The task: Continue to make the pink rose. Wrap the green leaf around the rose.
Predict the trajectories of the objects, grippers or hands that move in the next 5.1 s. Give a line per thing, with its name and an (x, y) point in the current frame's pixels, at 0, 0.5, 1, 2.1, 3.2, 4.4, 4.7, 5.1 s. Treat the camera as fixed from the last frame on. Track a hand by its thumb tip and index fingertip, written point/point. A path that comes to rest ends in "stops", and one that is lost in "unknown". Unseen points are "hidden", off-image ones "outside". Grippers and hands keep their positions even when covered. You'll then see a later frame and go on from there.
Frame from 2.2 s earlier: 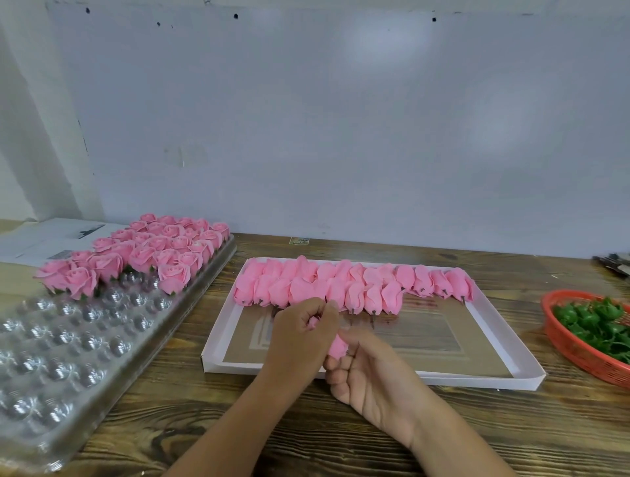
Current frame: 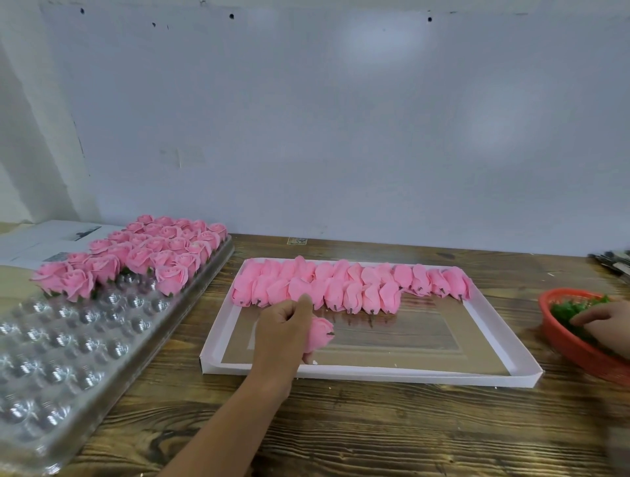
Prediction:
pink foam rose: (318, 333) (318, 334) (318, 333) (317, 332) (330, 340) (316, 344) stops
green plastic leaf base: hidden hidden (553, 268) (384, 328) (352, 328) (329, 331) stops
left hand: (306, 294)/(309, 325) (305, 298)/(306, 328) (304, 298)/(309, 325) (304, 300)/(309, 326) (314, 302)/(322, 331) (315, 302)/(331, 321) (319, 300)/(333, 320) (322, 302)/(335, 324)

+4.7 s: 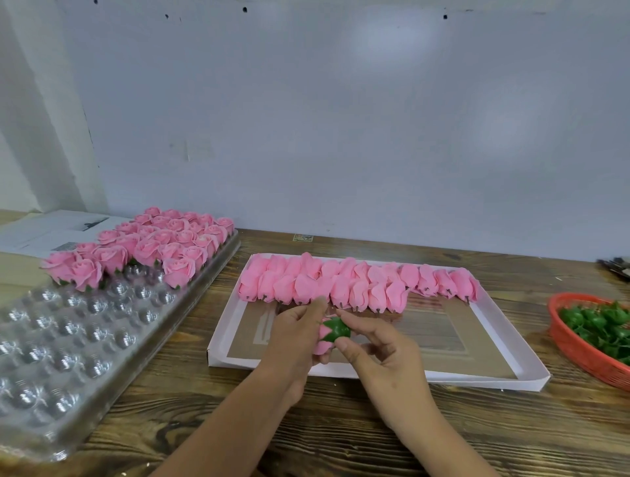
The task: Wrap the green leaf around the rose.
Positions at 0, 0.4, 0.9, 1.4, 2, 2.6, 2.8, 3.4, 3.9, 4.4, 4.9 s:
pink foam rose: (323, 340) (323, 343) (341, 323) (351, 319) (351, 326) (349, 322) (357, 314) (337, 326) (339, 330) (355, 333) (360, 323)
green plastic leaf base: (337, 329) (334, 332) (357, 313) (368, 312) (368, 321) (367, 320) (373, 327) hidden hidden hidden hidden
left hand: (326, 297)/(340, 317) (329, 299)/(342, 321) (343, 299)/(357, 306) (358, 313)/(366, 304) (360, 324)/(366, 314) (359, 322)/(362, 307) (374, 327)/(369, 296) (372, 330)/(375, 322) (373, 322)/(380, 313) (364, 306)/(375, 307) (374, 314)/(370, 286)
right hand: (336, 342)/(340, 315) (333, 346)/(337, 318) (360, 323)/(361, 305) (375, 323)/(366, 307) (373, 331)/(366, 315) (361, 344)/(357, 307) (354, 332)/(363, 308) (332, 359)/(325, 337) (338, 351)/(328, 351) (339, 345)/(330, 329) (343, 337)/(337, 327)

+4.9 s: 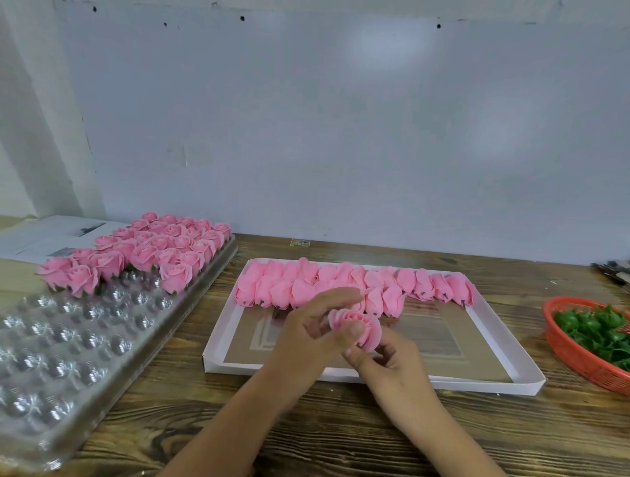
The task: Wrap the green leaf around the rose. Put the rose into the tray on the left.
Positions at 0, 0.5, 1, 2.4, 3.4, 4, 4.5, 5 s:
pink foam rose: (356, 329) (358, 332) (359, 327) (364, 322) (309, 295) (126, 256) (152, 270) (151, 274)
left hand: (369, 319)/(366, 291) (365, 320)/(370, 301) (372, 328)/(375, 304) (385, 350)/(378, 311) (327, 316)/(322, 298) (142, 269)/(115, 255) (162, 279)/(147, 263) (158, 284)/(146, 259)
right hand: (339, 342)/(333, 332) (341, 344)/(332, 336) (344, 337)/(336, 327) (348, 345)/(358, 331) (336, 350)/(359, 316) (365, 331)/(371, 313) (372, 331)/(370, 316) (374, 334)/(371, 315)

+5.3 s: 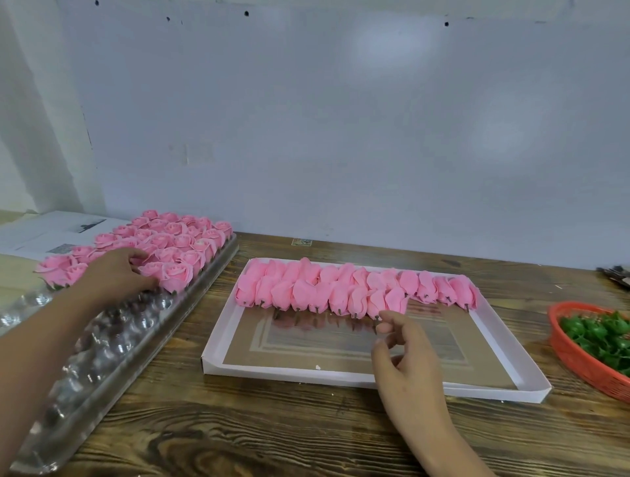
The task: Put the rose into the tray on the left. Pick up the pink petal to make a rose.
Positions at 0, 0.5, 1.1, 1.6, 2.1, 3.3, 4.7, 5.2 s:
pink foam rose: (396, 300) (396, 300) (396, 300) (396, 300) (394, 300) (368, 315) (352, 329) (355, 329)
left hand: (159, 283)/(148, 257) (157, 289)/(141, 262) (340, 357)/(334, 355) (349, 379)/(340, 376) (351, 377)/(341, 374) (360, 318)/(360, 329) (357, 340)/(352, 320) (354, 329)/(353, 317)
right hand: (377, 339)/(374, 319) (378, 339)/(374, 318) (405, 328)/(398, 331) (414, 320)/(418, 332) (395, 305)/(394, 315) (367, 332)/(361, 323) (371, 329)/(368, 320) (374, 326)/(370, 331)

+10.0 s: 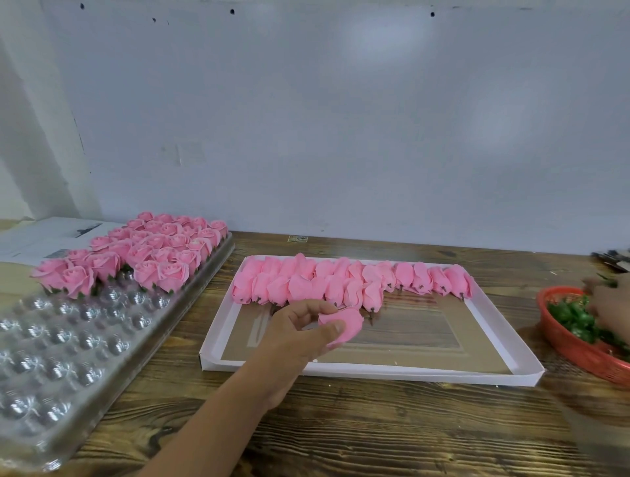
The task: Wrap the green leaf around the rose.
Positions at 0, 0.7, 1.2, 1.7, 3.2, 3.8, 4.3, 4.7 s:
pink foam rose: hidden (341, 324) (345, 327) (347, 334) (336, 334) (342, 336) (331, 329) (328, 340)
green plastic leaf base: hidden (407, 311) (387, 328) (369, 335) (354, 332) (362, 336) hidden hidden

